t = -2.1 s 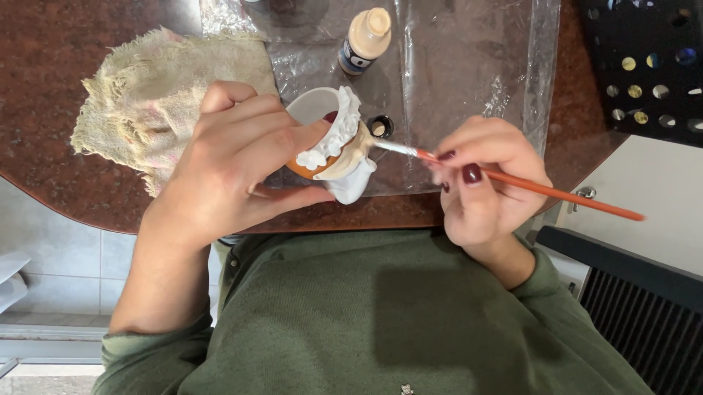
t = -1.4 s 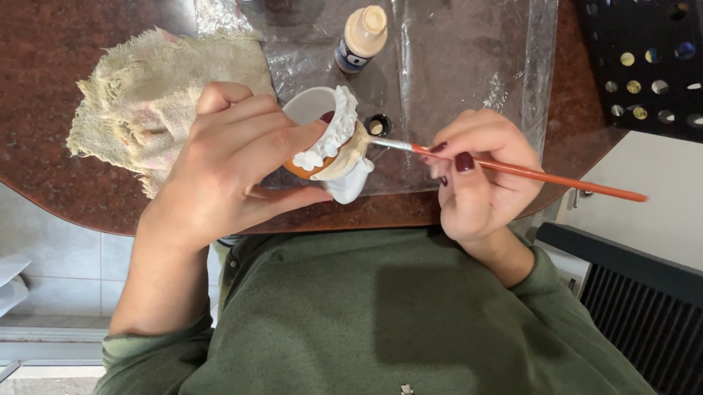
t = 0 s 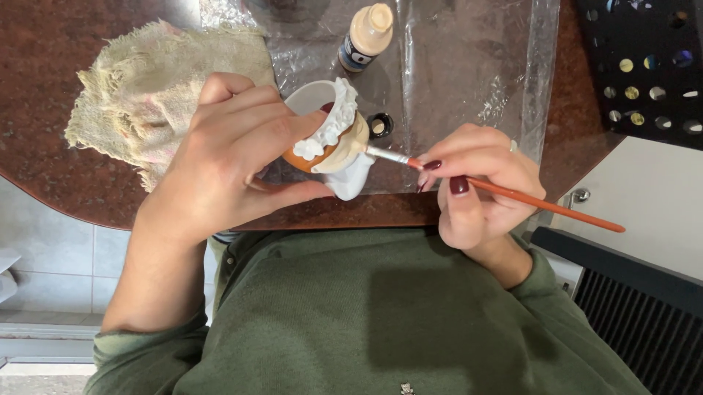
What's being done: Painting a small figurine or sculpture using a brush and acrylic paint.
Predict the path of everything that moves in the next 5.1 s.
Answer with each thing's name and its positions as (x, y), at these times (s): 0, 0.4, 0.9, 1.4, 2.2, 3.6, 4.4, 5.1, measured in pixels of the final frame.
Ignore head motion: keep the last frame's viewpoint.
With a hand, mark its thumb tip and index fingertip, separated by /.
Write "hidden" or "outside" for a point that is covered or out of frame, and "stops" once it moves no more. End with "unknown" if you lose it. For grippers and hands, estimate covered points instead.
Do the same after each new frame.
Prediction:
small bust figurine with brown hair and white flower crown: (333, 143) (333, 142) (331, 145) (324, 142) stops
orange-handled paintbrush: (491, 188) (490, 195) (504, 169) (487, 186) (488, 188) (451, 222) (445, 228) (441, 225)
left hand: (327, 195)/(320, 122) (329, 195)/(320, 122) (322, 192)/(317, 124) (319, 188)/(305, 123) (318, 189)/(304, 125) (327, 193)/(297, 110) (328, 191)/(301, 114) (326, 190)/(300, 119)
right hand: (458, 180)/(440, 166) (461, 187)/(444, 172) (483, 156)/(468, 145) (445, 170)/(429, 162) (446, 171)/(433, 162) (413, 192)/(434, 189) (404, 192)/(408, 190) (406, 193)/(410, 187)

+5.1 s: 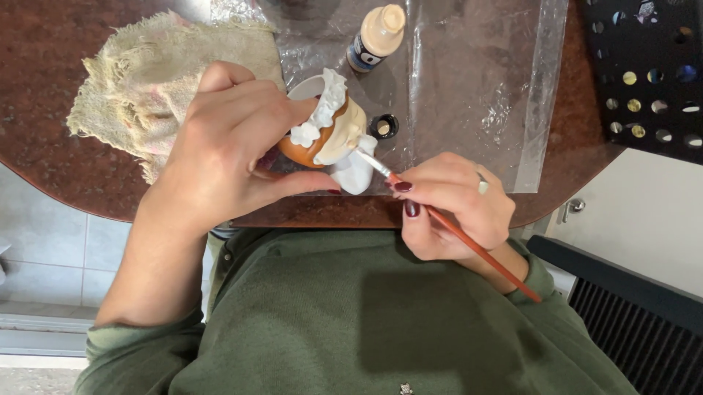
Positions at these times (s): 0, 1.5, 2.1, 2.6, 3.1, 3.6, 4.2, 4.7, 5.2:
small bust figurine with brown hair and white flower crown: (331, 133) (324, 135) (321, 140) (322, 140) (320, 137) (321, 136) (314, 146) (317, 146) (332, 171)
orange-handled paintbrush: (446, 223) (460, 211) (434, 240) (423, 241) (428, 243) (429, 235) (432, 227) (444, 137) (409, 144)
left hand: (331, 185)/(310, 112) (323, 190)/(303, 108) (327, 200)/(303, 124) (325, 198)/(302, 125) (323, 197)/(301, 115) (321, 194)/(301, 112) (318, 200)/(298, 123) (315, 200)/(302, 123) (316, 222)/(327, 154)
right hand: (412, 191)/(417, 184) (440, 201)/(452, 197) (409, 218)/(406, 207) (401, 219)/(398, 206) (401, 225)/(395, 211) (407, 211)/(407, 197) (402, 189)/(394, 174) (349, 184)/(400, 149) (340, 206)/(377, 173)

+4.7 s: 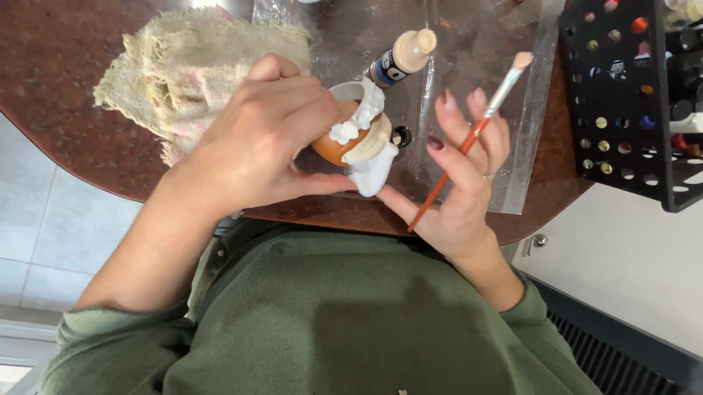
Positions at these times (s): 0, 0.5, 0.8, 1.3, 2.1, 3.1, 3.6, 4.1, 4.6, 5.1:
small bust figurine with brown hair and white flower crown: (357, 137) (371, 159) (401, 174) (397, 189) (398, 169) (379, 165) (370, 160) stops
orange-handled paintbrush: (469, 142) (441, 143) (518, 139) (502, 135) (501, 146) (597, 133) (571, 213) (546, 218) (542, 222) (537, 231)
left hand: (344, 188)/(350, 113) (348, 207)/(378, 140) (369, 236)/(405, 108) (397, 249)/(413, 125) (386, 234)/(383, 112) (387, 212)/(343, 65) (386, 210)/(340, 90) (390, 201)/(344, 91) stops
right hand: (371, 180)/(434, 146) (365, 197)/(416, 164) (390, 229)/(485, 168) (386, 240)/(486, 145) (458, 131)/(457, 129) (566, 131)/(565, 123) (495, 188)/(492, 181) (480, 195)/(478, 188) (475, 197)/(470, 191) (471, 209)/(469, 198)

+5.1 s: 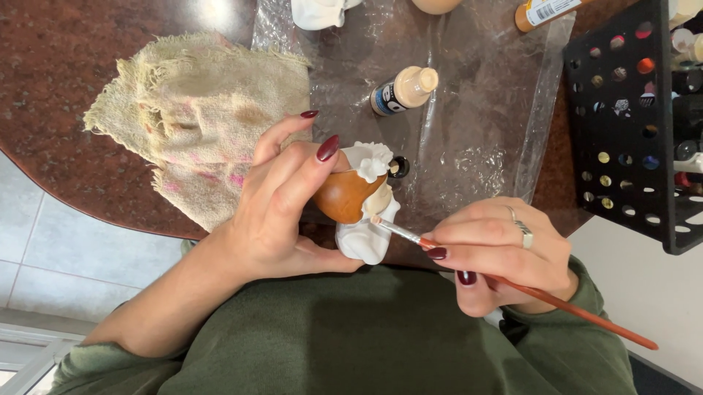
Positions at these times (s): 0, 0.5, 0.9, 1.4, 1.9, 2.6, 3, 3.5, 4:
orange-handled paintbrush: (513, 285) (507, 300) (524, 279) (495, 293) (501, 298) (501, 293) (501, 291) (504, 290) (511, 293)
left hand: (380, 240)/(336, 151) (378, 244)/(325, 149) (377, 235)/(321, 140) (377, 239)/(328, 125) (375, 242)/(335, 131) (375, 246)/(340, 143) (377, 241)/(344, 145) stops
right hand: (452, 257)/(451, 248) (449, 262)/(448, 253) (458, 249)/(460, 240) (438, 252)/(436, 244) (436, 256)/(438, 246) (432, 252)/(434, 242) (433, 251)/(433, 238) (436, 248)/(440, 237) (444, 247)/(452, 239)

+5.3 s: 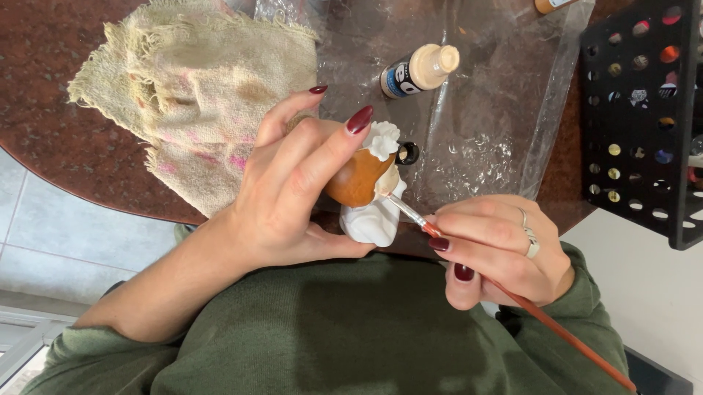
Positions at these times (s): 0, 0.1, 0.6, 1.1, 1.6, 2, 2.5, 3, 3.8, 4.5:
orange-handled paintbrush: (509, 293) (505, 295) (483, 295) (479, 295) (474, 294) (471, 294) (464, 299) (480, 296) (536, 283) (493, 295)
left hand: (384, 229)/(362, 125) (382, 230)/(359, 127) (383, 231)/(356, 119) (384, 225)/(354, 117) (389, 227)/(351, 121) (386, 232)/(349, 119) (382, 228)/(346, 117) (381, 225)/(343, 112) (397, 230)/(365, 152) (395, 225)/(375, 158)
right hand: (445, 244)/(453, 234) (445, 249)/(452, 240) (437, 250)/(439, 237) (434, 254)/(437, 239) (429, 255)/(432, 237) (427, 254)/(428, 238) (425, 259)/(424, 244) (436, 261)/(440, 244) (473, 239)/(478, 235) (440, 251)/(451, 240)

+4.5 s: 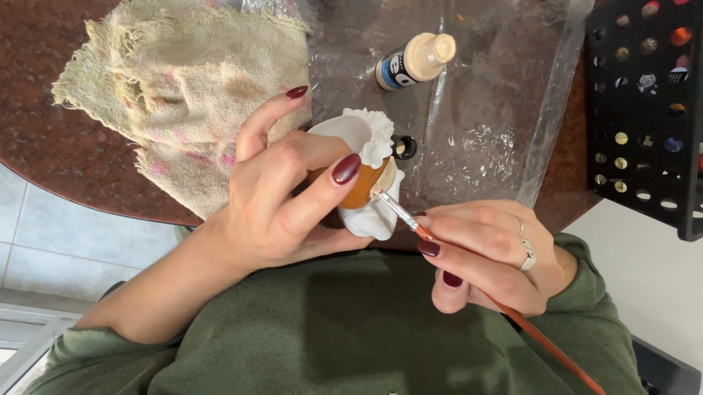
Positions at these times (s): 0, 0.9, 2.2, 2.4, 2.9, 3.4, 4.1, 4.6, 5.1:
orange-handled paintbrush: (491, 297) (498, 291) (508, 296) (506, 295) (501, 295) (491, 297) (497, 299) (532, 292) (537, 277)
right hand: (436, 251)/(447, 240) (440, 256)/(445, 237) (444, 256)/(450, 239) (446, 253)/(451, 238) (447, 257)/(450, 241) (439, 260)/(448, 246) (443, 262)/(450, 248) (462, 246)/(465, 235) (468, 240)/(469, 230)

